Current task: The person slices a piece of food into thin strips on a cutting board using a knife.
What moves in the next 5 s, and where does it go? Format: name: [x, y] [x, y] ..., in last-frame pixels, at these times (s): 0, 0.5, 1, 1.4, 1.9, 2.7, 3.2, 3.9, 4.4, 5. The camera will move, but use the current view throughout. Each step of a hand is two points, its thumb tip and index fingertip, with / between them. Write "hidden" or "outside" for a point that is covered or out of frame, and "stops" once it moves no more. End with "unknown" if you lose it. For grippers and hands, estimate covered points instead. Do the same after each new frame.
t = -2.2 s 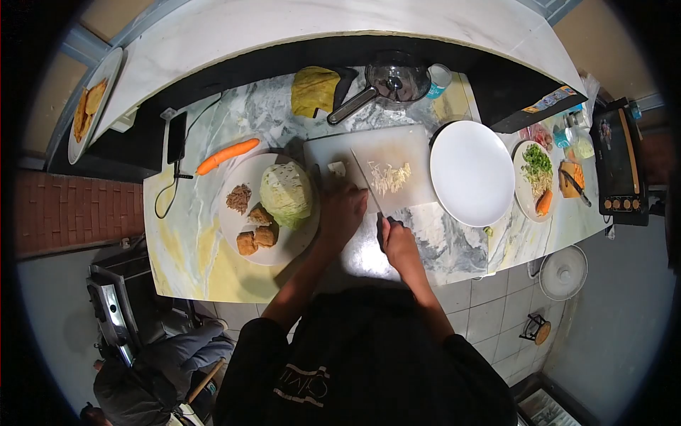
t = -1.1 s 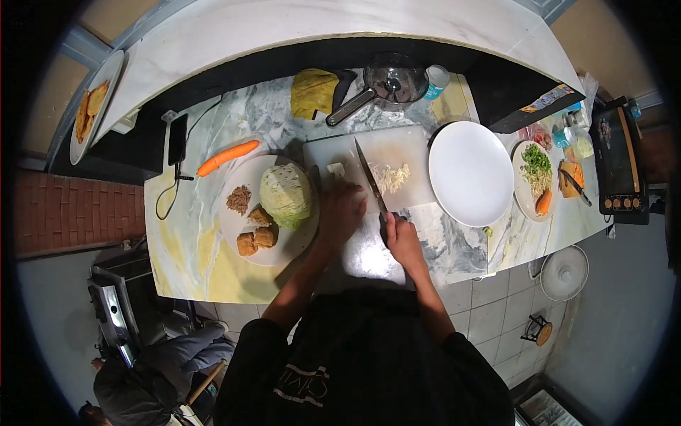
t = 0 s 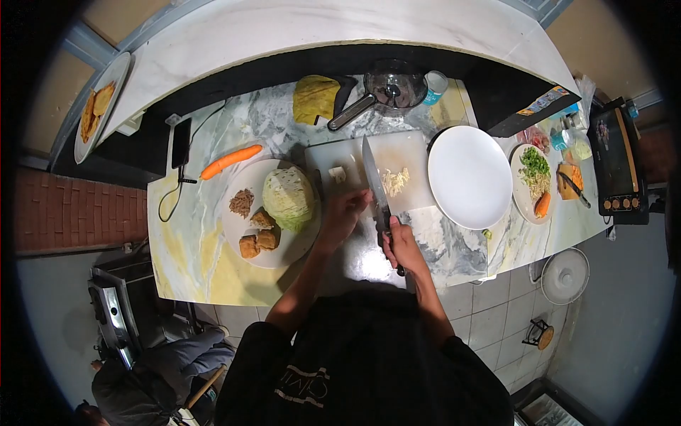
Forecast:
kitchen knife with black handle: [381, 200] [388, 200] [399, 190] [390, 197] [391, 202] [382, 208] stops
left hand: [370, 198]/[370, 194] [371, 197]/[373, 194] [375, 202]/[378, 198] [367, 206]/[368, 199] [361, 191]/[363, 185] [371, 209]/[370, 207] stops
right hand: [394, 216]/[390, 244] [397, 215]/[390, 242] [385, 213]/[382, 219] [383, 222]/[381, 225] [386, 224]/[385, 230] [388, 250]/[392, 209] [392, 252]/[393, 213] [389, 255]/[389, 217] [391, 253]/[389, 216] [395, 252]/[389, 215]

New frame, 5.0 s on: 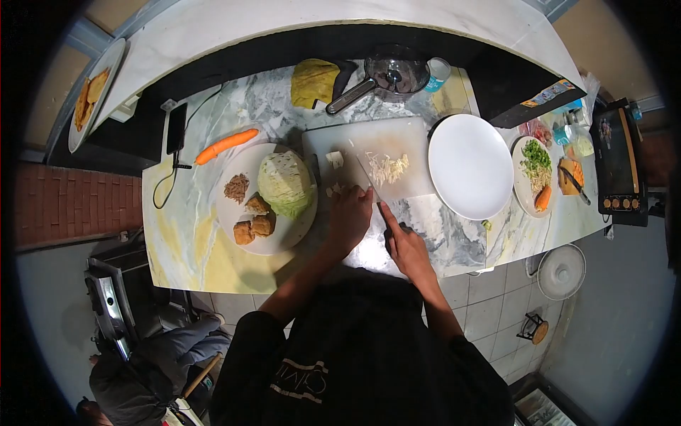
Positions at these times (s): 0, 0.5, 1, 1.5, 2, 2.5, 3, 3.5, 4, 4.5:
left hand: [369, 199]/[368, 194] [367, 200]/[369, 190] [368, 201]/[370, 190] [369, 200]/[372, 189] [370, 197]/[368, 195] [367, 199]/[367, 192] [363, 192]/[363, 182] [366, 191]/[367, 184] [364, 188]/[365, 180] [364, 187]/[364, 185]

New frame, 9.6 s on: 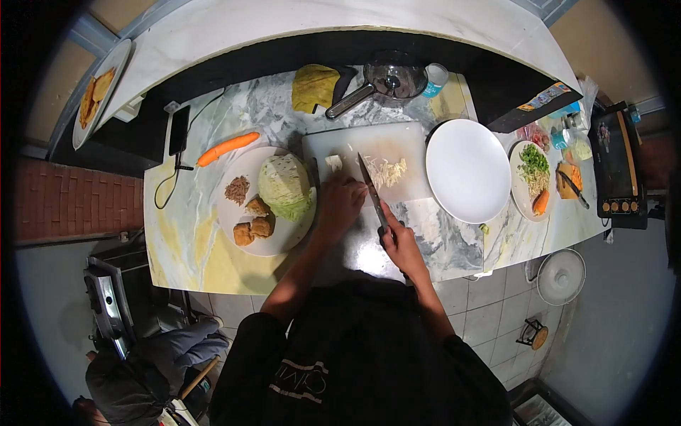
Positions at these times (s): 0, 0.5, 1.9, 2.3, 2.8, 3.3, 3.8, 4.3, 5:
left hand: [364, 193]/[365, 186] [357, 190]/[354, 186] [358, 193]/[355, 190] [356, 194]/[355, 193] [353, 194]/[351, 194] [354, 184]/[353, 182] [356, 190]/[355, 185] [356, 191]/[358, 189] [357, 194]/[360, 190]
right hand: [388, 233]/[384, 201] [388, 232]/[384, 200] [387, 232]/[383, 200] [386, 232]/[380, 202] [386, 235]/[382, 200] [389, 235]/[383, 204] [387, 237]/[383, 203] [383, 236]/[379, 202] [373, 241]/[374, 205]

